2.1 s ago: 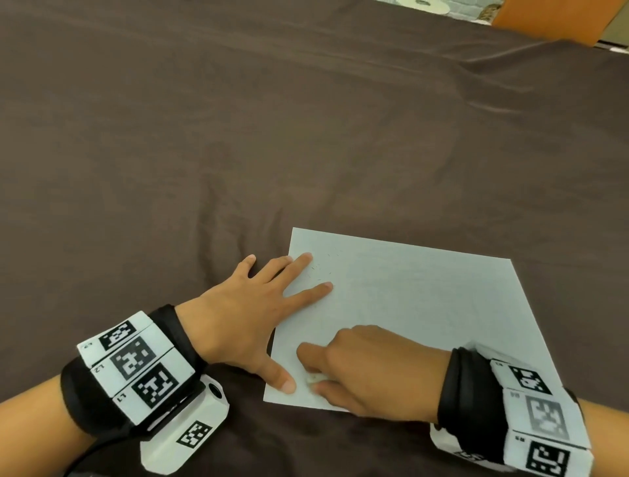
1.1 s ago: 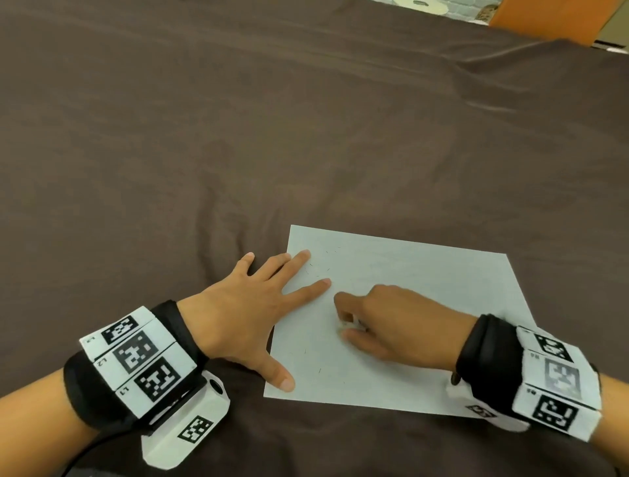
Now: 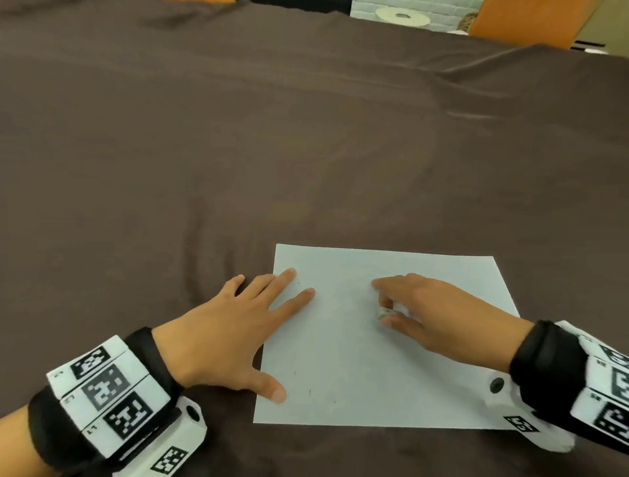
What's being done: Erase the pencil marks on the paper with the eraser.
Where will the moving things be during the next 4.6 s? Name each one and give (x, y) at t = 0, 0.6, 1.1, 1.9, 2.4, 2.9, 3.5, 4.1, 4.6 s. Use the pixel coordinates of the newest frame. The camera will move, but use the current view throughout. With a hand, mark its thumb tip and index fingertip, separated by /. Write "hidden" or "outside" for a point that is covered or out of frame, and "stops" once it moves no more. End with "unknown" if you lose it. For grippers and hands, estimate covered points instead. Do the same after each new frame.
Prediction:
small white eraser: (385, 313) (392, 321) (347, 301) (339, 289) hidden hidden hidden (332, 270) (329, 271)
left hand: (294, 398)/(318, 286) (297, 449)/(333, 387) (325, 357)/(325, 291) (322, 359)/(329, 263) (321, 359)/(340, 275) (317, 365)/(333, 272) (310, 384)/(331, 271) (318, 372)/(316, 259) (321, 330)/(317, 261)
right hand: (379, 315)/(387, 312) (385, 324)/(380, 304) (339, 305)/(345, 300) (337, 287)/(350, 286) (331, 355)/(330, 358) (326, 349)/(336, 351) (330, 377)/(337, 377) (333, 273)/(341, 272) (328, 275)/(334, 274)

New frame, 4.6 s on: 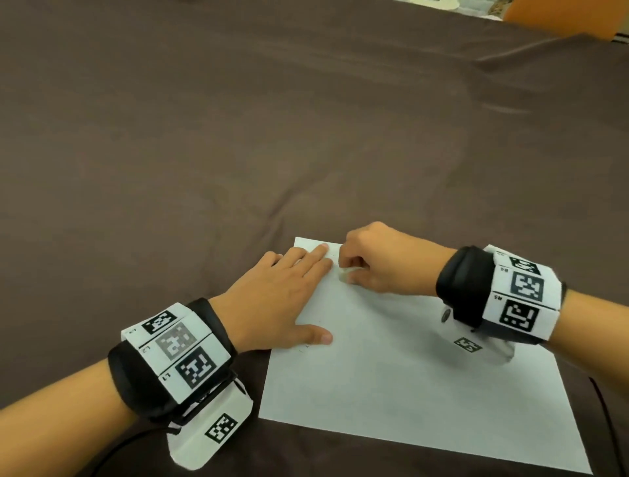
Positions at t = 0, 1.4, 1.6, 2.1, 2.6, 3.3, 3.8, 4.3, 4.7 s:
small white eraser: (347, 270) (356, 253) (348, 275) (338, 269) (353, 261) (367, 249) (352, 266) (351, 278) (356, 276)
right hand: (346, 274)/(352, 274) (357, 256)/(364, 257) (350, 277)/(361, 276) (342, 271)/(358, 274) (356, 264)/(372, 267) (363, 249)/(375, 249) (348, 266)/(363, 265) (348, 278)/(362, 275) (350, 278)/(365, 273)

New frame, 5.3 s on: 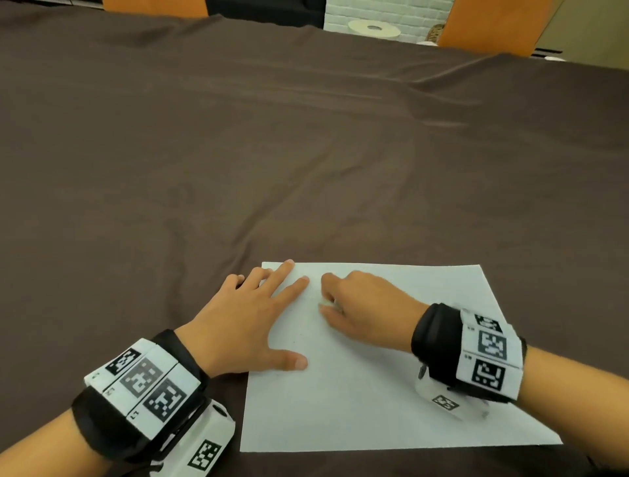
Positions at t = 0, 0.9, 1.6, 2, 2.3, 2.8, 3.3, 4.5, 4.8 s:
small white eraser: (327, 304) (326, 304) (335, 307) (339, 305) (339, 312) (344, 318) (337, 361) (343, 380) (346, 371)
left hand: (307, 363)/(310, 273) (307, 364)/(310, 274) (305, 364)/(310, 273) (308, 361)/(308, 274) (309, 360)/(308, 275) (313, 360)/(324, 286) (308, 367)/(327, 290) stops
right hand: (322, 304)/(333, 297) (324, 304)/(333, 296) (330, 308)/(343, 300) (334, 304)/(344, 297) (334, 311)/(345, 304) (338, 319)/(350, 312) (331, 361)/(345, 355) (336, 383)/(352, 380) (339, 373)/(354, 372)

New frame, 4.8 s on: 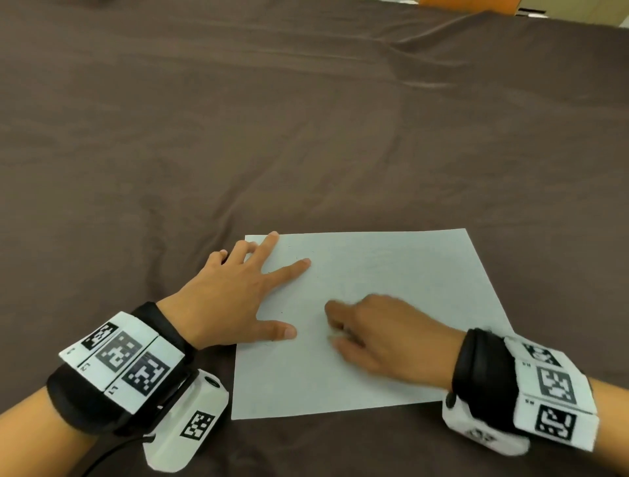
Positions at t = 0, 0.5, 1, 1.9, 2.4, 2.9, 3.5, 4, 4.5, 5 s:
small white eraser: (336, 335) (341, 350) (379, 324) (350, 347) (335, 339) (328, 375) (346, 250) (335, 269) (342, 256) (350, 246)
left hand: (297, 336)/(314, 259) (295, 334)/(311, 259) (335, 374)/(332, 307) (339, 402)/(338, 293) (341, 401)/(324, 286) (339, 398)/(303, 297) (341, 402)/(305, 277) (316, 338)/(297, 297) (323, 332)/(330, 263) (321, 334)/(324, 249)
right hand: (329, 337)/(344, 335) (332, 355)/(345, 350) (370, 324)/(387, 324) (340, 347)/(348, 344) (329, 344)/(340, 340) (324, 379)/(328, 375) (343, 252)/(358, 252) (334, 271)/(349, 268) (338, 257)/(354, 254) (346, 246)/(361, 244)

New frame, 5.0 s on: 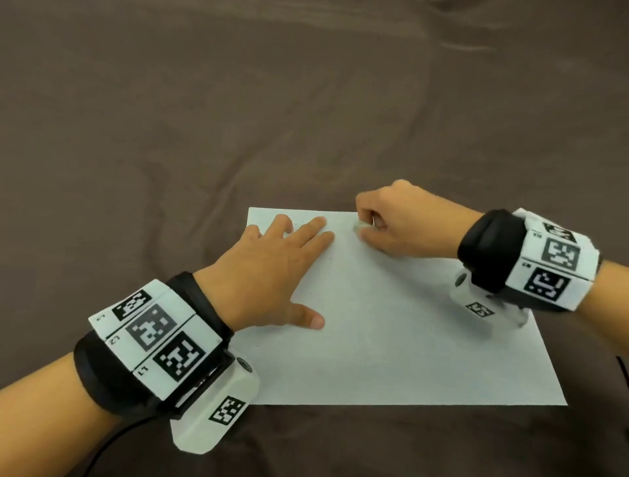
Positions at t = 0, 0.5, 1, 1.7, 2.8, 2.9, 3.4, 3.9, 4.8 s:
small white eraser: (364, 226) (346, 283) (350, 280) (345, 307) (364, 289) (356, 322) (406, 313) stops
left hand: (326, 319)/(334, 228) (325, 319)/(335, 230) (323, 320)/(335, 229) (324, 320)/(334, 228) (325, 320)/(335, 228) (323, 322)/(335, 230) (336, 327)/(347, 261) (289, 332)/(294, 271) (303, 422)/(347, 360)
right hand: (359, 226)/(376, 224) (341, 281)/(358, 281) (347, 280)/(365, 277) (341, 305)/(358, 303) (359, 287)/(379, 285) (353, 321)/(372, 320) (403, 319)/(404, 303) (417, 339)/(414, 318) (402, 315)/(387, 291)

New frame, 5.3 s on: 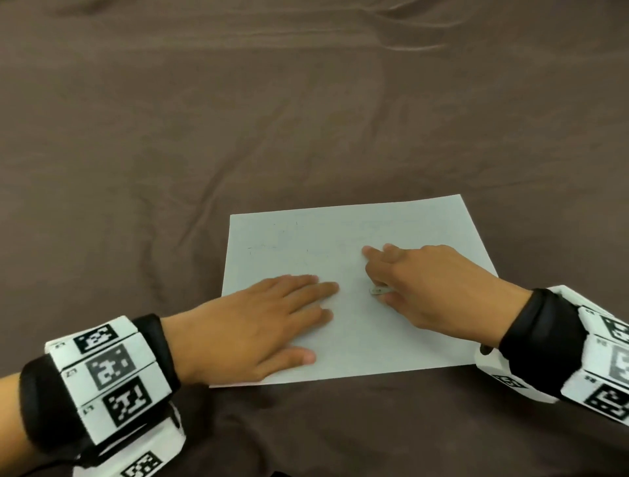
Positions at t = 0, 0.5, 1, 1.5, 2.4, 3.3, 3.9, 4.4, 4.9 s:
small white eraser: (380, 290) (352, 309) (347, 327) (346, 313) (348, 314) (362, 308) (364, 279) (341, 303) (358, 246)
left hand: (318, 356)/(331, 312) (323, 365)/(354, 264) (322, 366)/(357, 261) (319, 367)/(356, 262) (320, 371)/(356, 263) (320, 370)/(356, 264) (319, 369)/(338, 248) (322, 365)/(331, 238) (327, 311)/(330, 235)
right hand: (375, 289)/(371, 277) (343, 314)/(352, 312) (337, 329)/(346, 326) (336, 313)/(358, 314) (341, 310)/(371, 314) (353, 306)/(382, 309) (359, 275)/(380, 274) (336, 303)/(354, 298) (356, 243)/(377, 240)

